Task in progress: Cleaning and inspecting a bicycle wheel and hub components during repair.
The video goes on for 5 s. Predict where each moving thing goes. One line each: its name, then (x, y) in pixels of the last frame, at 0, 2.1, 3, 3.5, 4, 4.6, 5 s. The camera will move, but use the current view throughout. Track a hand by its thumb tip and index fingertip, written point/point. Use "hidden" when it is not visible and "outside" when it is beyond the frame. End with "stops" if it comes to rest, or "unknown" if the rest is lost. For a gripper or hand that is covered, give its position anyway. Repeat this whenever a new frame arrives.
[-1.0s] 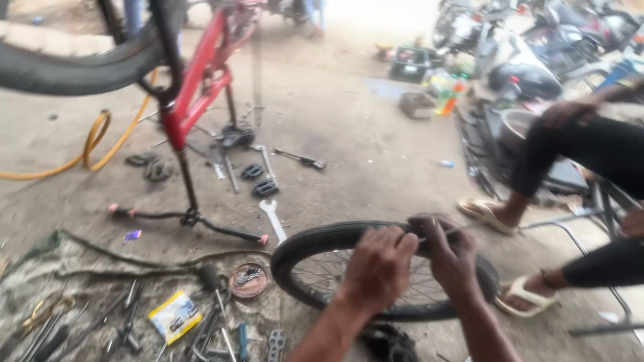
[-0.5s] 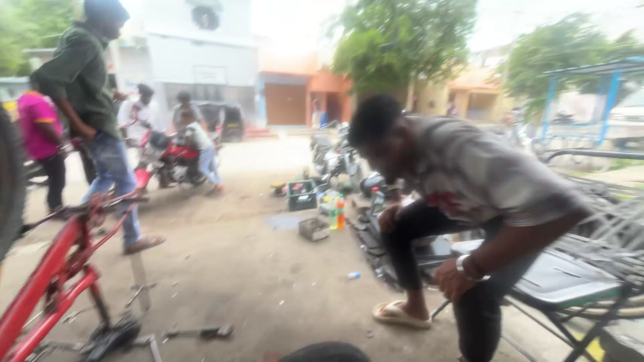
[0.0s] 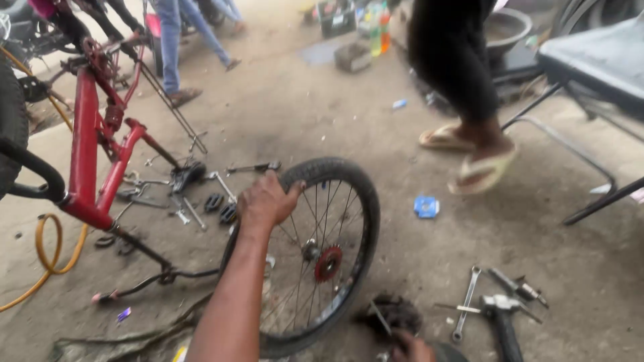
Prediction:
detached bicycle wheel with black tire: (302, 256) (298, 274) (304, 265) (305, 265) (310, 260) stops
dark greasy rag: (390, 315) (390, 315) (382, 330) (410, 322) (407, 321) (413, 326) (410, 319)
left hand: (302, 183)/(273, 185) (293, 210)/(266, 209) (289, 209)/(259, 212) (293, 210)/(262, 214) (296, 207)/(266, 211) (297, 206)/(267, 210) (300, 202)/(271, 202)
right hand: (395, 354)/(394, 340) outside (391, 340)/(394, 331) (459, 318)/(452, 331) (410, 315)/(420, 313) (431, 314)/(440, 316) (422, 301)/(418, 301)

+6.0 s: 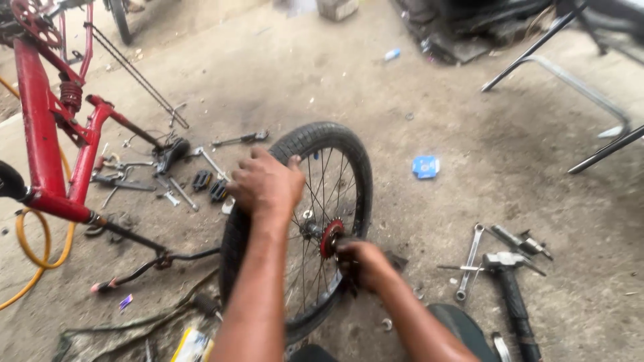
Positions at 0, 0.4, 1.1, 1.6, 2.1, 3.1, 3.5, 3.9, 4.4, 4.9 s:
detached bicycle wheel with black tire: (302, 231) (348, 229) (294, 220) (286, 231) (282, 236) (253, 250) (245, 256) (242, 260) (233, 263) (230, 263)
dark greasy rag: (364, 265) (491, 266) (365, 269) (356, 266) (338, 272) (337, 278) (330, 279) (322, 286) (357, 302) (325, 294)
left hand: (292, 158)/(253, 159) (354, 136)/(330, 137) (283, 148)/(258, 127) (252, 162)/(222, 148) (259, 160)/(229, 155) (242, 182)/(210, 172) (233, 198)/(202, 189) (242, 198)/(213, 186) (215, 209)/(187, 197) (213, 211)/(185, 200)
right hand: (346, 247)/(342, 242) (508, 243)/(508, 235) (335, 245)/(329, 237) (320, 256)/(309, 249) (316, 237)/(318, 232) (302, 253)/(309, 259) (301, 263)/(309, 267) (301, 278)/(303, 276) (345, 266)/(344, 257) (291, 250)/(296, 259)

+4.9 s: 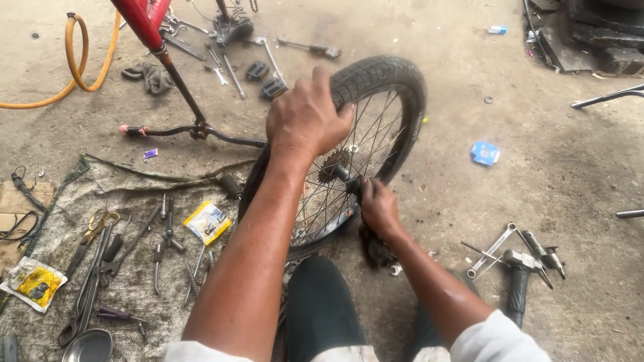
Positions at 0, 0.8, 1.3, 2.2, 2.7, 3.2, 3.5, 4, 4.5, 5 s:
detached bicycle wheel with black tire: (334, 163) (338, 161) (341, 161) (335, 161) (327, 158) (332, 160) (343, 158) (345, 154) stops
dark greasy rag: (372, 233) (375, 237) (434, 175) (443, 218) (457, 254) (408, 271) (407, 242) (415, 196) (380, 222) (381, 224)
left hand: (345, 105)/(320, 82) (343, 102)/(317, 82) (345, 104)/(320, 85) (331, 94)/(307, 70) (300, 82)/(276, 69) (313, 82)/(289, 68) (338, 81)/(313, 58) (342, 80)/(321, 48) (348, 84)/(323, 60) (355, 82)/(328, 62)
right hand: (362, 180)/(360, 191) (375, 186)/(371, 185) (449, 162)/(443, 164) (469, 190)/(467, 187) (487, 229)/(485, 221) (416, 261)/(411, 254) (412, 219)/(407, 215) (435, 148)/(433, 145) (372, 188)/(370, 182) (362, 197)/(362, 174)

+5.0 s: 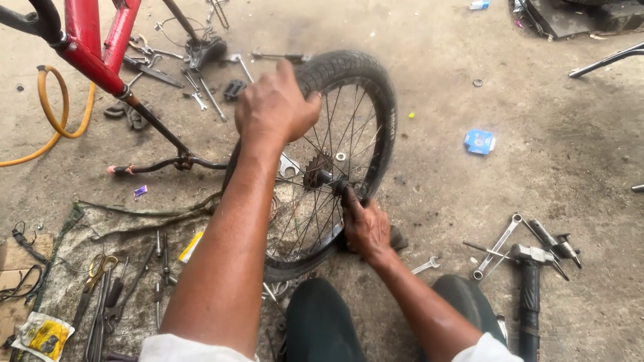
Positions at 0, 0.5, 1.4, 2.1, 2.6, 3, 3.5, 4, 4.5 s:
detached bicycle wheel with black tire: (314, 169) (315, 174) (316, 183) (318, 181) (324, 180) (326, 183) (327, 185) (334, 187) (336, 182)
dark greasy rag: (370, 233) (359, 234) (365, 240) (372, 238) (372, 241) (371, 233) (382, 238) (381, 253) (365, 241)
left hand: (310, 94)/(279, 77) (314, 96)/(283, 76) (297, 123)/(272, 105) (300, 119)/(274, 90) (301, 120)/(277, 101) (293, 115)/(270, 98) (300, 109)/(261, 83) (327, 111)/(293, 91) (324, 110)/(288, 86)
right hand: (347, 207)/(344, 183) (346, 198)/(348, 192) (333, 219)/(342, 202) (338, 207)/(339, 204) (336, 207)/(339, 201) (389, 210)/(387, 204) (352, 195)/(348, 195) (365, 196)/(357, 201) (350, 217)/(354, 194)

